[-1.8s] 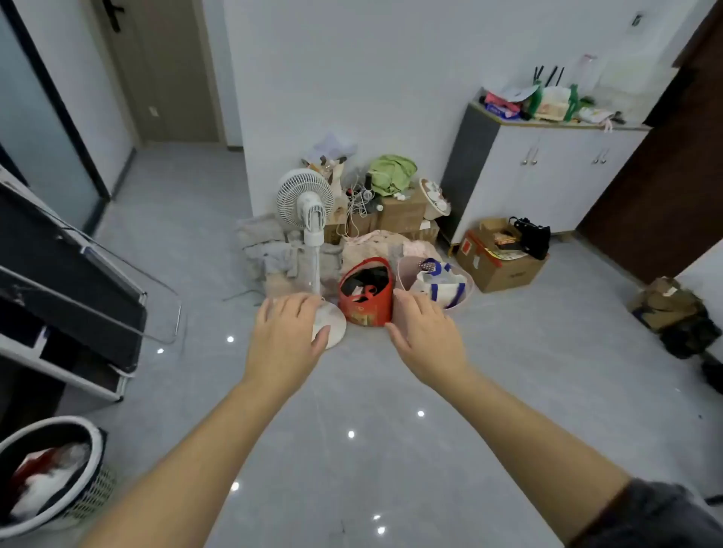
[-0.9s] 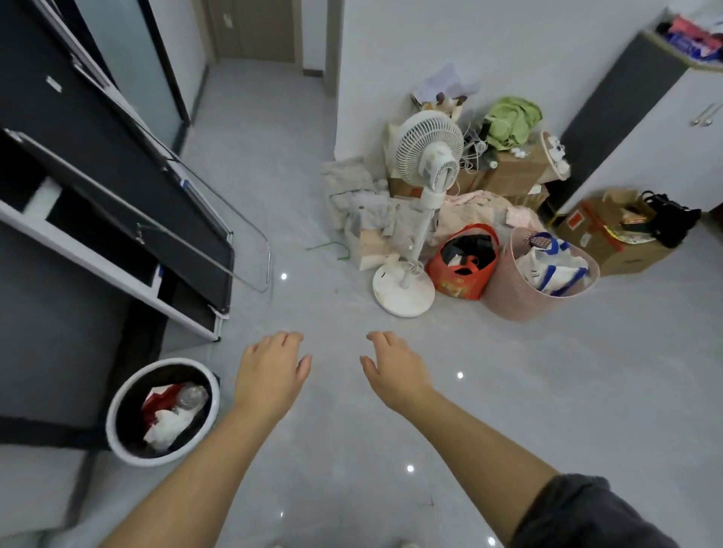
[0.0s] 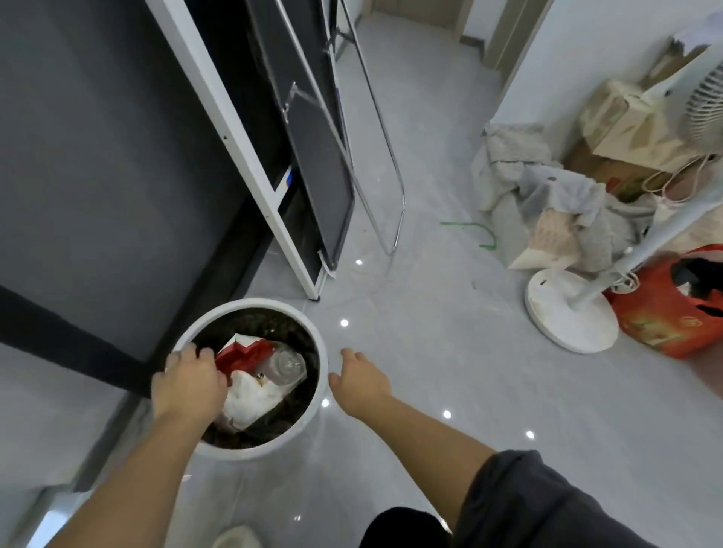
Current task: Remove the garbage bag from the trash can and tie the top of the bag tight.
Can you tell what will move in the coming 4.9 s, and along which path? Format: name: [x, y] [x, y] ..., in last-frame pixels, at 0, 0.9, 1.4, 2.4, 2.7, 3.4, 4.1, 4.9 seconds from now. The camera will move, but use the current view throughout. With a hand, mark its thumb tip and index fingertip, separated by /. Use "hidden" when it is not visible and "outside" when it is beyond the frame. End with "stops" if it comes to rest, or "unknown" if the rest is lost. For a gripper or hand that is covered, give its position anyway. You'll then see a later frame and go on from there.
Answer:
white plastic trash can rim ring: [249, 379] [250, 371] [393, 339] [388, 395] stops
left hand: [216, 371]/[207, 364] [170, 360]/[155, 351] [339, 317]/[337, 294] [350, 388]/[343, 382] [361, 360]/[362, 362] [175, 348]/[181, 349] [191, 384]/[198, 391] [184, 318]/[167, 345]
right hand: [333, 370]/[343, 354] [326, 347]/[333, 348] [454, 341]/[456, 343] [430, 393]/[434, 388] [403, 366]/[406, 354] [324, 354]/[321, 362] [311, 339]/[307, 345] [308, 304]/[308, 315]

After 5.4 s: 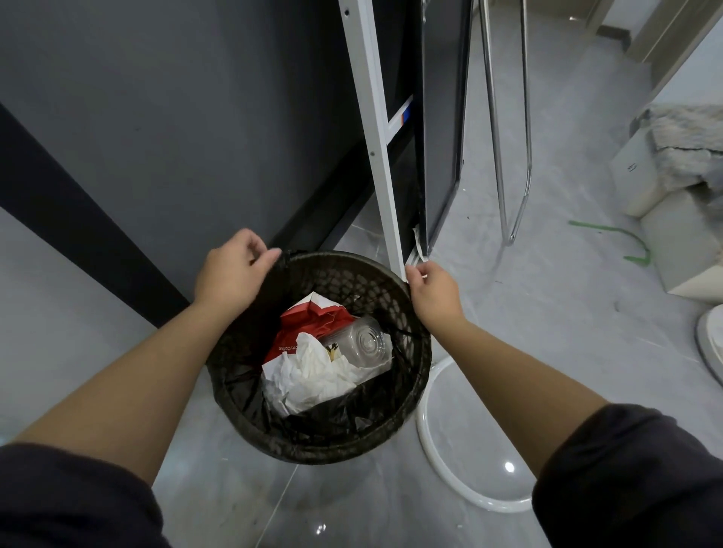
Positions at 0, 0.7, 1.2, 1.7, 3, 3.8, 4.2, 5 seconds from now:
black garbage bag with trash: [321, 357] [322, 344] [323, 358] [325, 352] [316, 354] [314, 357] [326, 342] [402, 250]
left hand: [276, 245]/[264, 256] [277, 230]/[270, 236] [207, 293]/[207, 302] [229, 280]/[212, 297] [259, 299]/[261, 311] [220, 322]/[218, 322] [229, 329]/[229, 344] [219, 317]/[211, 335]
right hand: [410, 264]/[411, 280] [406, 269]/[422, 273] [454, 322]/[442, 325] [438, 307]/[428, 329] [353, 323]/[347, 303] [269, 326]/[266, 338] [304, 285]/[294, 298] [519, 83]/[541, 87]

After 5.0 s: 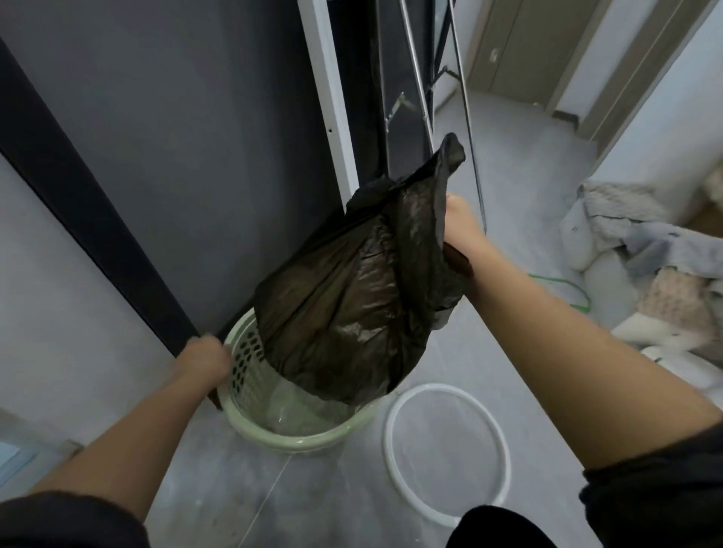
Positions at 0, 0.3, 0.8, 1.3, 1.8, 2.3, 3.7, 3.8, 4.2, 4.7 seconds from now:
white plastic trash can rim ring: [447, 455] [447, 455] [447, 455] [447, 455] [447, 448] [471, 387] [305, 368] [305, 367] [302, 366] [300, 360]
black garbage bag with trash: [356, 294] [451, 334] [569, 384] [546, 412] [539, 411] [582, 421] [430, 407] [426, 407] [417, 408] [430, 399]
left hand: [223, 342]/[214, 357] [316, 291]/[315, 293] [433, 388]/[428, 385] [407, 451]/[393, 451] [402, 450]/[387, 445] [453, 327]/[452, 319] [238, 335]/[233, 355] [239, 337]/[233, 356] [237, 331]/[228, 354] [365, 313]/[367, 312]

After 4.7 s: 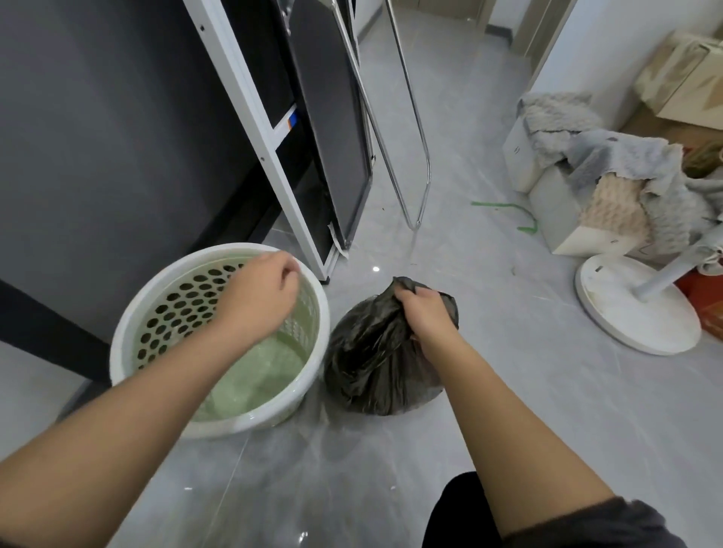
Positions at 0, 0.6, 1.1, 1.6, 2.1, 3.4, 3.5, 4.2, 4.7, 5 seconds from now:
black garbage bag with trash: [384, 353] [409, 358] [400, 363] [391, 368] [409, 364] [407, 364] [408, 363] [397, 365] stops
left hand: [291, 268]/[296, 267] [352, 318]/[368, 319] [391, 311]/[394, 308] [411, 284]/[402, 286] [378, 293]/[393, 302] [400, 304]/[411, 303] [402, 302]/[414, 300] [413, 360]/[407, 310] [389, 323]/[385, 324] [398, 311]/[400, 300]
right hand: [394, 287]/[390, 299] [450, 315]/[428, 318] [383, 339]/[387, 322] [421, 358]/[388, 359] [453, 334]/[442, 333] [442, 321]/[428, 311] [431, 320]/[421, 306] [416, 319]/[404, 312] [434, 301]/[429, 293] [437, 309]/[416, 306]

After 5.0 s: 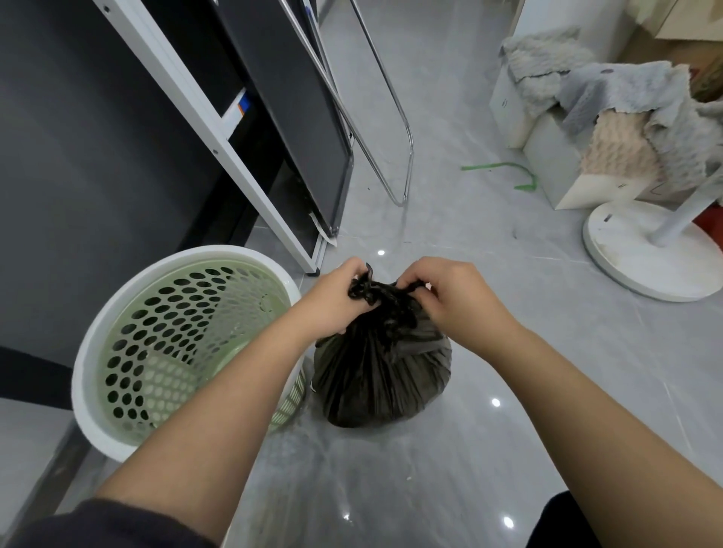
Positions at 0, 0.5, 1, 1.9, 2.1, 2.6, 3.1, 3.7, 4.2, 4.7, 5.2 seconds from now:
black garbage bag with trash: [382, 356] [374, 354] [369, 352] [362, 368] [362, 380] [377, 380] [382, 389] [384, 392] stops
left hand: [380, 297]/[380, 285] [361, 301]/[371, 301] [372, 300]/[371, 301] [353, 304]/[365, 300] [359, 299]/[371, 289] [375, 341]/[366, 323] [362, 326]/[362, 319] [366, 331]/[360, 342] [373, 370]/[405, 310] [376, 329]/[384, 333] [377, 326]/[374, 338]
right hand: [420, 289]/[396, 289] [420, 324]/[404, 280] [390, 313]/[377, 301] [361, 347]/[350, 352] [363, 334]/[371, 344] [375, 332]/[383, 339] [372, 351]/[379, 364] [374, 352]/[398, 364] [386, 359]/[394, 366] [384, 346]/[390, 356] [385, 348]/[394, 363]

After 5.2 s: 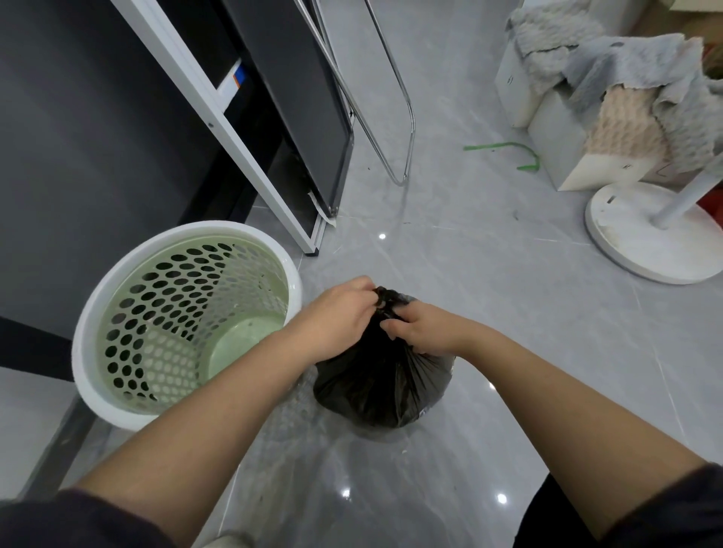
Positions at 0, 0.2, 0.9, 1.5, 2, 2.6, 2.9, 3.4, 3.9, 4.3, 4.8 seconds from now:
black garbage bag with trash: [383, 367] [381, 367] [383, 355] [379, 352] [386, 355] [384, 354] [392, 357] [400, 342] [401, 348] [386, 364] [368, 378]
left hand: [374, 301]/[370, 314] [377, 309]/[361, 322] [371, 285]/[364, 294] [372, 277]/[384, 291] [379, 298]/[367, 319] [369, 295]/[367, 301] [382, 301]/[365, 325] [387, 333]/[384, 351] [360, 332]/[368, 344] [388, 288]/[400, 285] [396, 321]/[399, 326]
right hand: [381, 323]/[390, 337] [380, 323]/[388, 334] [383, 319]/[391, 328] [377, 318]/[380, 327] [388, 315]/[388, 320] [388, 313]/[395, 325] [388, 312]/[384, 314] [407, 297]/[396, 300] [411, 307]/[397, 313] [414, 338]/[399, 341] [420, 363]/[407, 364]

